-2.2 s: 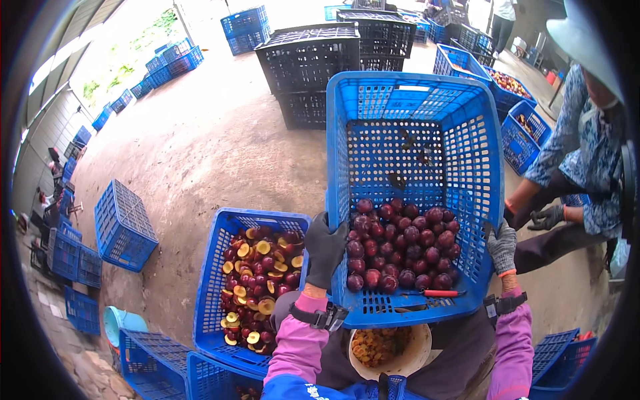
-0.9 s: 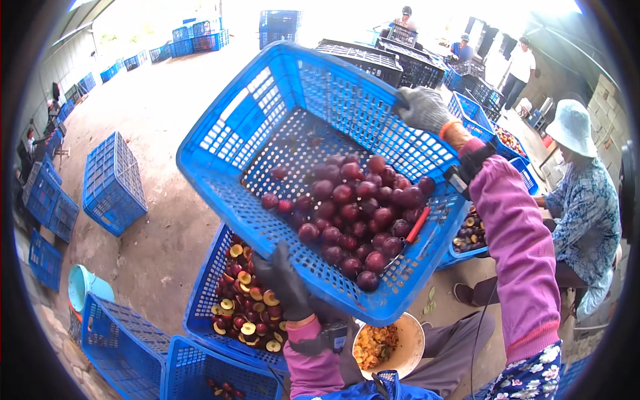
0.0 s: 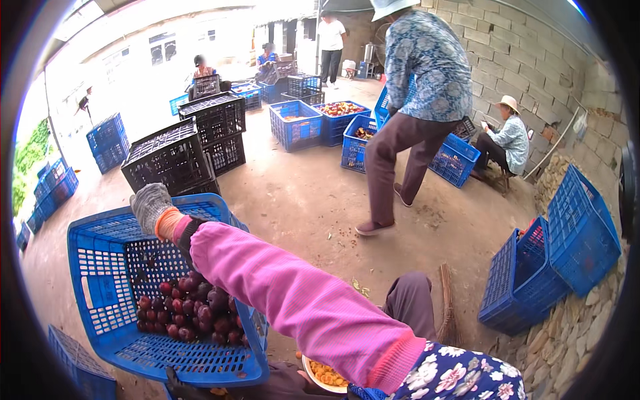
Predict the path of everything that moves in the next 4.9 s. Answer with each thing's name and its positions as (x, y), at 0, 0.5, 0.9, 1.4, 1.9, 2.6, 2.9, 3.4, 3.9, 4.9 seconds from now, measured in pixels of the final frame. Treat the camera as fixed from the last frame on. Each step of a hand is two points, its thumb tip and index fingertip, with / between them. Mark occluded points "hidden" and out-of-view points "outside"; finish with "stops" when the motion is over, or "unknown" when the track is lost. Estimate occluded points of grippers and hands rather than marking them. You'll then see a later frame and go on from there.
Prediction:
blue crate of whole plums: (168, 288) (170, 296) (173, 295) (168, 296) (168, 296) (168, 295) (168, 295) (164, 299) (161, 306) (215, 278)
left hand: (173, 370)/(178, 362) (175, 374)/(170, 368) (180, 372)/(170, 368) (171, 375)/(170, 368) (170, 374)/(172, 367) (171, 375)/(170, 368) (172, 374)/(174, 366) (174, 370)/(174, 367) (167, 372)/(169, 365) (166, 300)/(170, 301)
right hand: (145, 217)/(145, 208) (151, 220)/(148, 207) (150, 216)/(151, 207) (142, 219)/(144, 206) (143, 219)/(144, 207) (145, 219)/(145, 207) (146, 214)/(146, 207) (148, 209)/(149, 203) (145, 215)/(144, 205) (251, 213)/(259, 206)

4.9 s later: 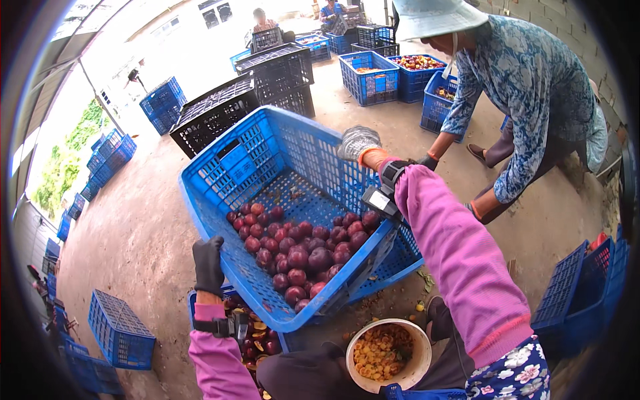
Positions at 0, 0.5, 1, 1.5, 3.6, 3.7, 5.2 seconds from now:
blue crate of whole plums: (290, 218) (329, 190) (328, 197) stops
red-handled knife: (365, 256) (365, 256) (365, 256) (365, 256) hidden hidden (387, 312)
blue plastic crate: (393, 260) (393, 260) (393, 260) (427, 232) (443, 245) stops
left hand: (223, 239)/(228, 242) (273, 225)/(267, 219) (259, 250)/(259, 245) (273, 286)/(276, 284) (262, 187)/(272, 180) (242, 178)/(257, 175) (396, 324)/(397, 307)
right hand: (344, 151)/(352, 148) (410, 192)/(417, 190) (427, 203)/(432, 207) (432, 243)/(435, 241) (376, 277)/(375, 274) (376, 276)/(375, 275) (408, 309)/(404, 302)

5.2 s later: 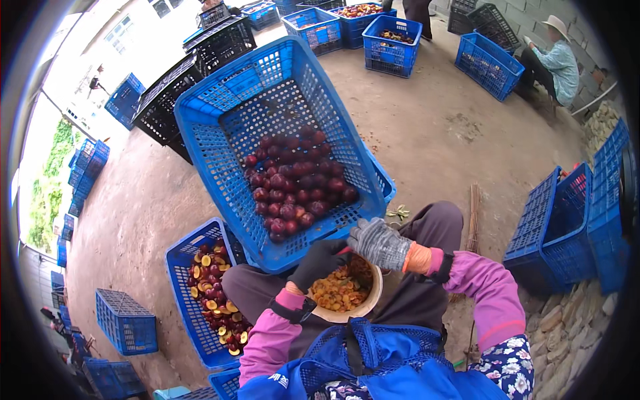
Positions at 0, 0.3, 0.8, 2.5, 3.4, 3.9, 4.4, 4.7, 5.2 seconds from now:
red-handled knife: (345, 249) (341, 251) (349, 248) (317, 269) (322, 267) (325, 270) (324, 263) (329, 256) (323, 261)
dark red plum: hidden hidden hidden (309, 273) (299, 264) (313, 262) (318, 257) (319, 249) (310, 251)
left hand: (353, 259)/(353, 244) (325, 243)/(316, 222) (291, 224)/(278, 221) (302, 268)/(310, 262) (302, 259)/(294, 251) (292, 256)/(313, 247) (304, 250)/(314, 241) (314, 245)/(320, 246) (313, 251)/(292, 231)
right hand: (362, 246)/(358, 239) (353, 261)/(342, 242) (353, 258)/(348, 258) (325, 286)/(328, 275) (332, 287)/(330, 276) (331, 283)/(339, 272) (328, 274)/(332, 264) (330, 266)/(333, 254) (327, 269)/(334, 260)

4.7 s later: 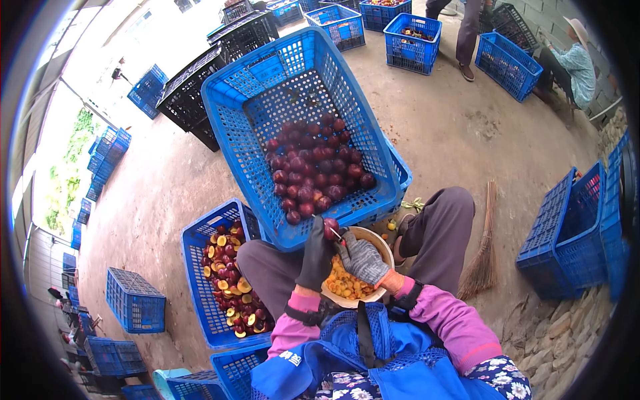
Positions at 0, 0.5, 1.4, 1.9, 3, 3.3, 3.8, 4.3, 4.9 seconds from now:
red-handled knife: (339, 237) (333, 242) (335, 231) (365, 223) (326, 209) stops
dark red plum: (330, 229) (321, 231) (326, 218) (324, 227) hidden hidden hidden (342, 238) (345, 239)
left hand: (325, 224)/(331, 226) (325, 231)/(305, 210) (331, 215)/(309, 189) (321, 222)/(320, 216) (313, 237)/(319, 233) (310, 233)/(321, 238) (313, 223)/(318, 230) (330, 229)/(320, 223) (254, 267)/(259, 262)
right hand: (340, 247)/(344, 236) (337, 250)/(344, 242) (337, 246)/(335, 238) (354, 236)/(352, 231) (313, 248)/(315, 237) (327, 245)/(323, 232) (324, 238)/(318, 226) (337, 240)/(335, 238) (345, 222)/(336, 244)

